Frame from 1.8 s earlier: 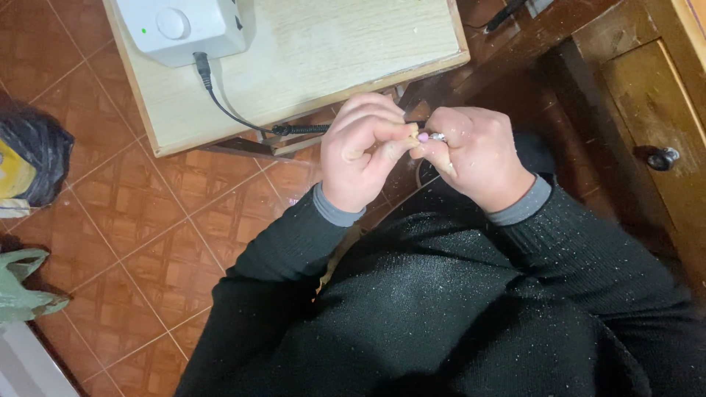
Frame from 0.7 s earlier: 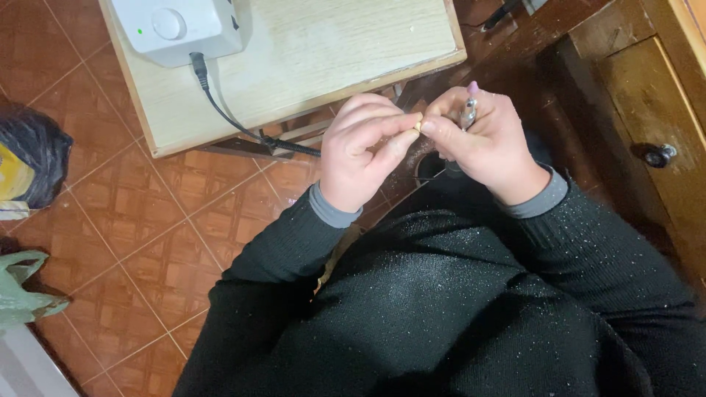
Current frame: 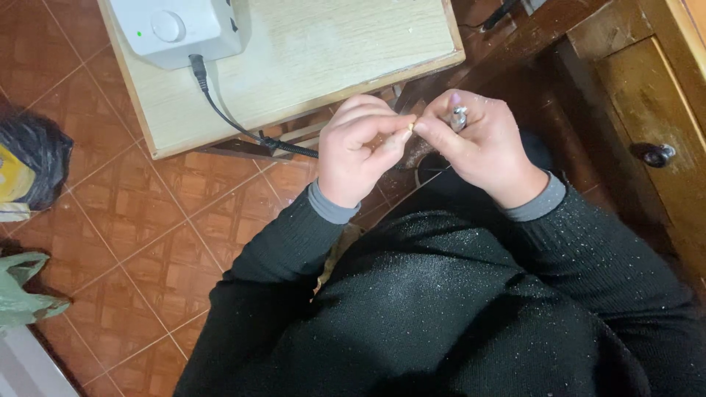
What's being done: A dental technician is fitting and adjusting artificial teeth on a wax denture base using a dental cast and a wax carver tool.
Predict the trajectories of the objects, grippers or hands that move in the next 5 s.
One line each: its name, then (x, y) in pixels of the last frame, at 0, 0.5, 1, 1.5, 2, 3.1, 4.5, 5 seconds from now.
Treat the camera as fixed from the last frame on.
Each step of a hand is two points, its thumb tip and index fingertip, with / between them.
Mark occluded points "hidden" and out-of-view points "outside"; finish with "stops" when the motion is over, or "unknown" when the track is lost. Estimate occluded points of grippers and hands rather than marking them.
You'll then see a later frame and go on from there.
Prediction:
dark rotary handpiece with pink grinding bit: (459, 119) (438, 134) (437, 136) (436, 133) stops
right hand: (419, 125)/(425, 128) (406, 143)/(429, 138) (407, 141)/(432, 139) (406, 137)/(434, 135) stops

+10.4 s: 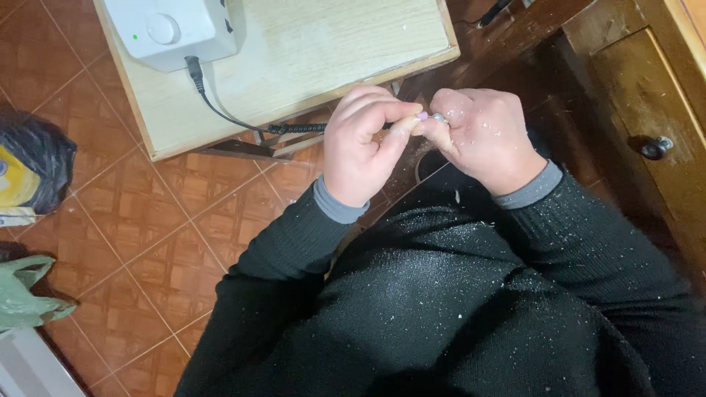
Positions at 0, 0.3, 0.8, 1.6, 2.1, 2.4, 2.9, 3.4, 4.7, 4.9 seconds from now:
small ivory artificial tooth: (418, 115) (421, 116) (427, 116) (426, 128) (426, 135) (425, 137) (425, 140) (424, 161) stops
dark rotary handpiece with pink grinding bit: (440, 117) (443, 118) (445, 118) (481, 108) (465, 125) (455, 134) (476, 133) (449, 153) stops
left hand: (412, 121)/(411, 109) (415, 122)/(415, 107) (419, 124)/(420, 107) (429, 122)/(427, 105) (425, 138)/(414, 127) (421, 141)/(410, 129) (424, 146)/(411, 136) (425, 168)/(415, 155) (425, 173)/(416, 159) (429, 173)/(419, 159)
right hand: (411, 121)/(448, 121) (412, 120)/(447, 119) (416, 119)/(448, 122) (438, 117)/(435, 125) (433, 135)/(430, 131) (428, 139)/(434, 130) (439, 142)/(439, 135) (423, 173)/(442, 154) (419, 182)/(447, 151) (421, 181)/(445, 150)

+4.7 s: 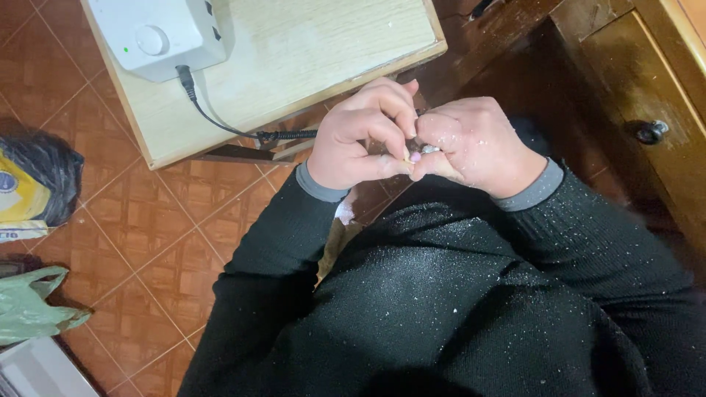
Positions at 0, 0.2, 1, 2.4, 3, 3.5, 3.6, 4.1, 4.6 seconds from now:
small ivory artificial tooth: (407, 163) (408, 163) (413, 135) (414, 133) (412, 137) (413, 139) (412, 139) (416, 137) hidden
dark rotary handpiece with pink grinding bit: (431, 149) (432, 150) (460, 132) (454, 125) (456, 131) (453, 135) (453, 135) (455, 128) (452, 109)
left hand: (409, 170)/(397, 157) (413, 170)/(400, 157) (414, 145)/(398, 133) (411, 146)/(408, 134) (411, 144)/(407, 133) (409, 146)/(409, 132) (411, 145)/(410, 133) (408, 145)/(410, 133) (400, 125)/(392, 121)
right hand: (405, 180)/(430, 147) (406, 178)/(428, 146) (423, 137)/(420, 132) (423, 138)/(417, 137) (421, 141)/(419, 135) (419, 142)/(418, 137) (419, 143)/(419, 137) (420, 140)/(418, 137) (428, 120)/(424, 120)

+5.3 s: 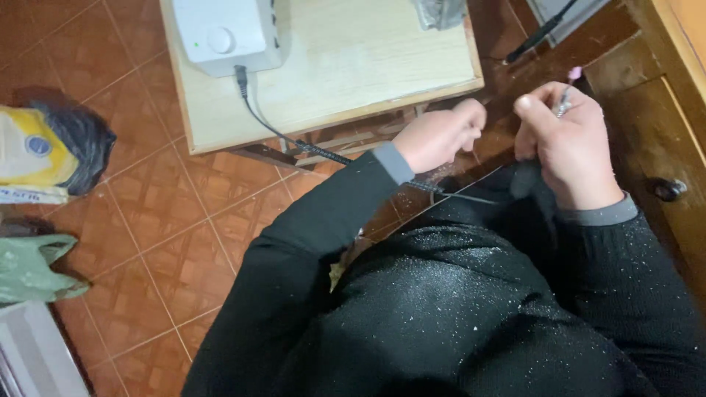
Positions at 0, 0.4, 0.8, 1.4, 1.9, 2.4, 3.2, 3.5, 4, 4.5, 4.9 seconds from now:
dark rotary handpiece with pink grinding bit: (546, 135) (358, 69) (319, 42) (352, 43) stops
left hand: (471, 140)/(474, 133) (369, 109)/(366, 107) (333, 74)/(330, 72) (283, 72)/(286, 64) (568, 76)/(575, 64) outside outside outside outside outside outside
right hand: (519, 97)/(523, 111) (442, 93)/(457, 68) (434, 217)/(423, 199) (569, 261)/(574, 248) (609, 341)/(603, 338) outside outside outside outside outside outside

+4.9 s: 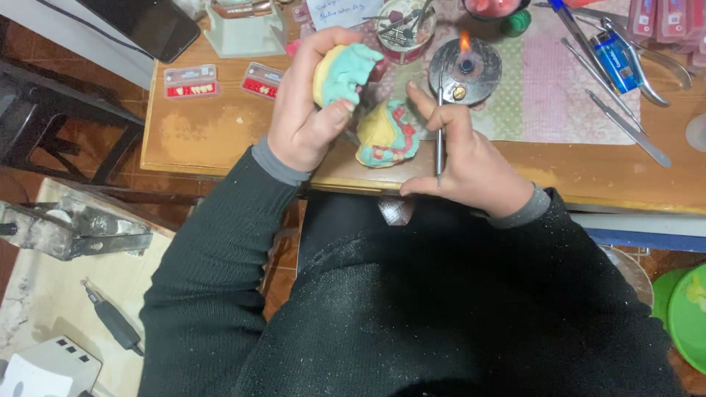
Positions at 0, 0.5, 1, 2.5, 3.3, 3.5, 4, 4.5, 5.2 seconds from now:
brass articulator with teal and yellow dental casts: (367, 108) (377, 123) (377, 140) (405, 148) (405, 149) (404, 146) (402, 154) (394, 157) (387, 156)
slim metal wax carver: (439, 127) (456, 162) (453, 189) (590, 24) (574, 26) (550, 48) (532, 64) (445, 100) (430, 110)
left hand: (349, 109)/(349, 44) (308, 53)/(336, 13) (380, 108)/(345, 25) (421, 117)/(423, 67) (421, 121)/(427, 71) (422, 120)/(429, 71) (419, 127)/(427, 71) (414, 129)/(428, 80) (411, 133)/(428, 81)
right hand: (403, 191)/(440, 130) (412, 218)/(456, 150) (410, 230)/(457, 177) (581, 22)/(568, 20) (594, 27)/(568, 28) (576, 48)/(557, 52) (555, 66)/(536, 61) (467, 107)/(456, 107) (444, 132)/(435, 117)

